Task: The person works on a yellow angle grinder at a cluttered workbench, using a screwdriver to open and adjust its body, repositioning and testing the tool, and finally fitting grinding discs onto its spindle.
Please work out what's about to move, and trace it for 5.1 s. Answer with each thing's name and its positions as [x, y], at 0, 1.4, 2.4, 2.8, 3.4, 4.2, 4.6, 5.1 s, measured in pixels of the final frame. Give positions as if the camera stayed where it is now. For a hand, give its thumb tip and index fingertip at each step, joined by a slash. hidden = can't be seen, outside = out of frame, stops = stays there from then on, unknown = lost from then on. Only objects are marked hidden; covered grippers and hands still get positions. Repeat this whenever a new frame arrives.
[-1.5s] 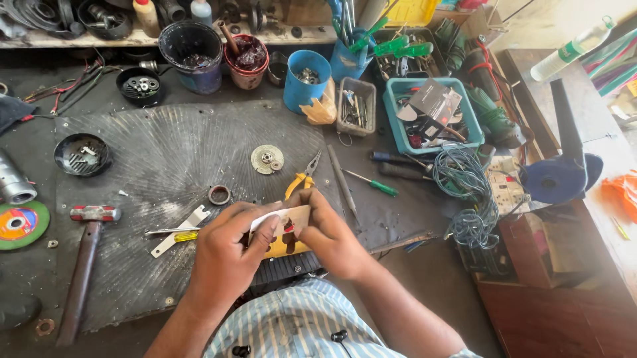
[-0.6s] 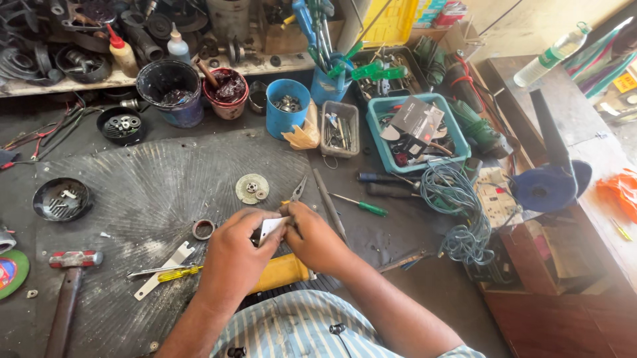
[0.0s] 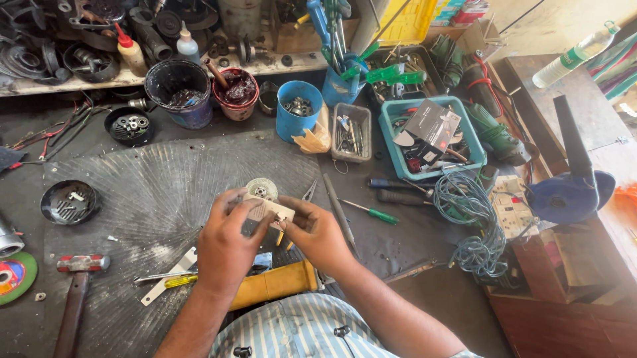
yellow angle grinder: [274, 284] [274, 284] [274, 284] [274, 284] [278, 292] [277, 301] [273, 288] [274, 282]
red and white blister card: [269, 210] [282, 212] [269, 228] [281, 162] [273, 164] stops
left hand: [270, 215]/[255, 202] [261, 212]/[258, 191] [234, 219]/[249, 214] [168, 245]/[173, 238] [227, 301]/[223, 285] [208, 286]/[207, 290] [233, 321]/[231, 297] [242, 311]/[240, 297]
right hand: [281, 224]/[278, 199] [279, 212]/[271, 198] [261, 214]/[259, 206] [262, 210]/[267, 187] [259, 311]/[250, 290] [270, 313]/[253, 287] [269, 307]/[260, 281] [261, 313]/[249, 279]

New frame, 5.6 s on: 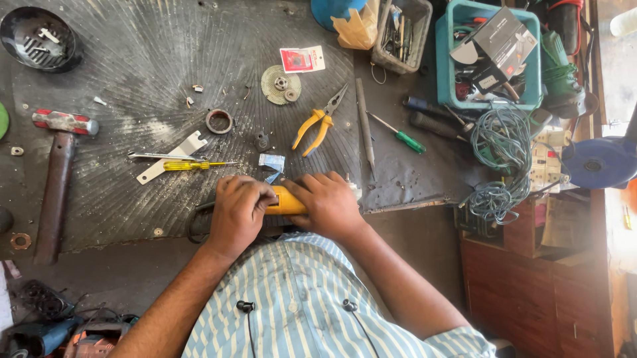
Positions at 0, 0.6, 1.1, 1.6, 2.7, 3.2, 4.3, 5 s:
yellow tester screwdriver: [194, 165] [194, 165] [193, 172] [176, 185] [276, 197] [289, 202] [265, 201] [251, 200]
silver combination wrench: [165, 156] [174, 157] [180, 158] stops
small carbon brush: [197, 88] [197, 88] [197, 88] [189, 90] [306, 189] [306, 188] [287, 198] [269, 200]
left hand: [276, 197]/[269, 193] [185, 161]/[172, 149] [179, 180]/[173, 168] [162, 197]/[158, 180] [309, 194]/[306, 189] [297, 202]/[293, 189] [256, 210]/[261, 196] [237, 211]/[245, 200]
right hand: [294, 221]/[284, 182] [297, 226]/[287, 186] [279, 229]/[278, 192] [179, 109]/[174, 94] [321, 197]/[321, 176] [327, 201]/[322, 186] [296, 205]/[298, 198] [274, 206]/[271, 198]

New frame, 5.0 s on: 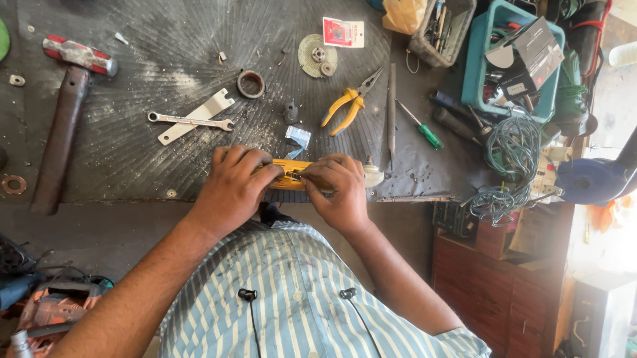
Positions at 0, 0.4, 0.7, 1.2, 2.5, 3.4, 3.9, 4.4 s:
yellow angle grinder: [301, 174] [301, 176] [300, 176] [305, 178] [308, 176] [307, 176] [315, 178] [319, 179]
yellow tester screwdriver: [279, 173] [278, 174] [279, 174] [262, 167] [300, 181] [283, 159] [240, 148] [237, 155]
left hand: [266, 182]/[277, 172] [267, 182]/[276, 172] [269, 182]/[278, 172] [262, 170]/[267, 160] [291, 183]/[291, 169] [289, 172]/[281, 148] [234, 167]/[234, 142] [232, 171]/[231, 151]
right hand: [306, 181]/[305, 173] [306, 182]/[304, 176] [307, 184]/[306, 177] [311, 189]/[322, 165] [315, 187]/[315, 171] [305, 183]/[306, 171] [280, 175]/[277, 166] [276, 175]/[278, 167]

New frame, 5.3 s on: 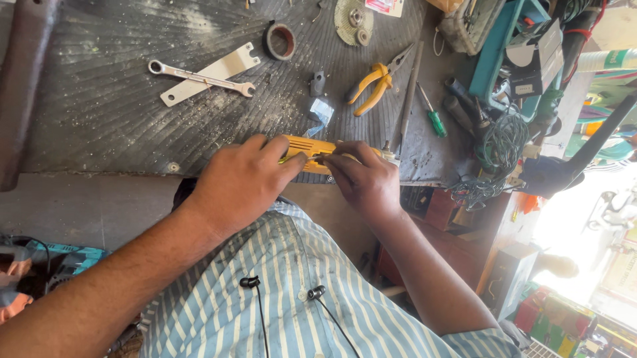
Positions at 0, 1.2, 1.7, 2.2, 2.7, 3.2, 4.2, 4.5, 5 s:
yellow angle grinder: [320, 157] [325, 155] [328, 157] [329, 156] [330, 157] [335, 157] [350, 164] [341, 163] [355, 157]
yellow tester screwdriver: [289, 158] hidden hidden hidden hidden [323, 152] [358, 161] [322, 152] [327, 157]
left hand: [286, 174]/[300, 158] [299, 179]/[307, 167] [311, 179]/[312, 171] [312, 173]/[313, 167] [315, 173]/[325, 166] [310, 165]/[322, 156] [336, 177]/[349, 162] [340, 179]/[318, 148] [326, 174]/[322, 153]
right hand: [329, 164]/[330, 157] [335, 168]/[332, 157] [341, 172]/[339, 157] [344, 171]/[341, 156] [348, 172]/[345, 160] [356, 166]/[358, 153] [400, 170]/[415, 153] [416, 163]/[428, 163] [433, 185]/[451, 165]

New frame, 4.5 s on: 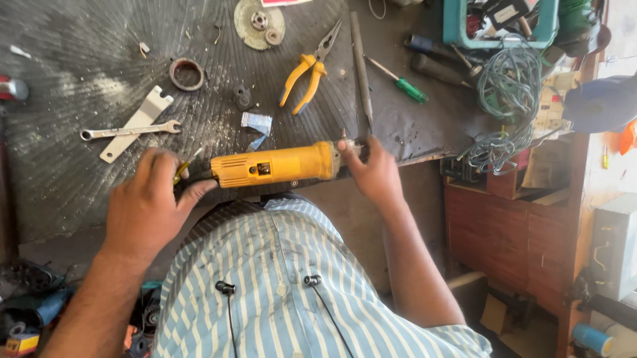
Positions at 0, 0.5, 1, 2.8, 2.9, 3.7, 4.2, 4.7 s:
yellow angle grinder: [279, 165] [288, 157] [295, 157] [283, 168] [288, 166] stops
yellow tester screwdriver: [183, 170] [210, 171] [207, 167] [229, 161] [182, 151] [181, 54] [248, 155] [242, 186]
small carbon brush: [143, 48] [143, 48] [143, 48] hidden hidden [220, 61] [277, 159] [279, 173]
left hand: [216, 190]/[181, 167] [219, 187]/[199, 169] [222, 177]/[198, 165] [240, 175]/[213, 165] [216, 146]/[189, 138] [221, 59]/[212, 48] [268, 162]/[259, 151] [268, 187]/[259, 173]
right hand: [341, 146]/[366, 140] [361, 164]/[362, 139] [370, 156]/[368, 124] [145, 26]/[138, 7] [154, 21]/[150, 1] [273, 110]/[270, 91] [277, 170]/[278, 155] [286, 187]/[285, 174]

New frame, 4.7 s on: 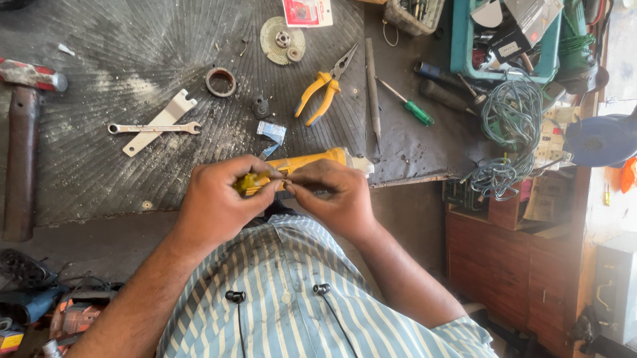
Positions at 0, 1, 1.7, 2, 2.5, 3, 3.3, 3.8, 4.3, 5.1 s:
yellow angle grinder: [302, 166] [295, 174] [280, 174] [274, 174] [273, 175] [287, 171] [292, 170] [285, 172] [276, 176] [248, 173]
yellow tester screwdriver: [253, 182] hidden [243, 182] [230, 181] [229, 182] [247, 173] [271, 173] [272, 187] [249, 169] [200, 159]
small carbon brush: [285, 181] [286, 176] [270, 178] [269, 176] [264, 177] [276, 176] hidden hidden hidden hidden
left hand: [276, 185]/[270, 172] [251, 194]/[257, 179] [233, 193]/[245, 181] [230, 191]/[242, 180] [231, 194]/[241, 182] [250, 180]/[245, 161] [268, 190]/[262, 171] [263, 179]/[266, 170] [251, 179]/[249, 162] [204, 175]/[196, 153]
right hand: [293, 188]/[293, 176] [299, 182]/[300, 173] [279, 182]/[282, 172] [276, 180]/[279, 170] [282, 193]/[270, 177] [285, 185]/[288, 169] [284, 181]/[286, 170] [282, 183]/[282, 170] [275, 184]/[275, 172] [252, 178]/[250, 170]

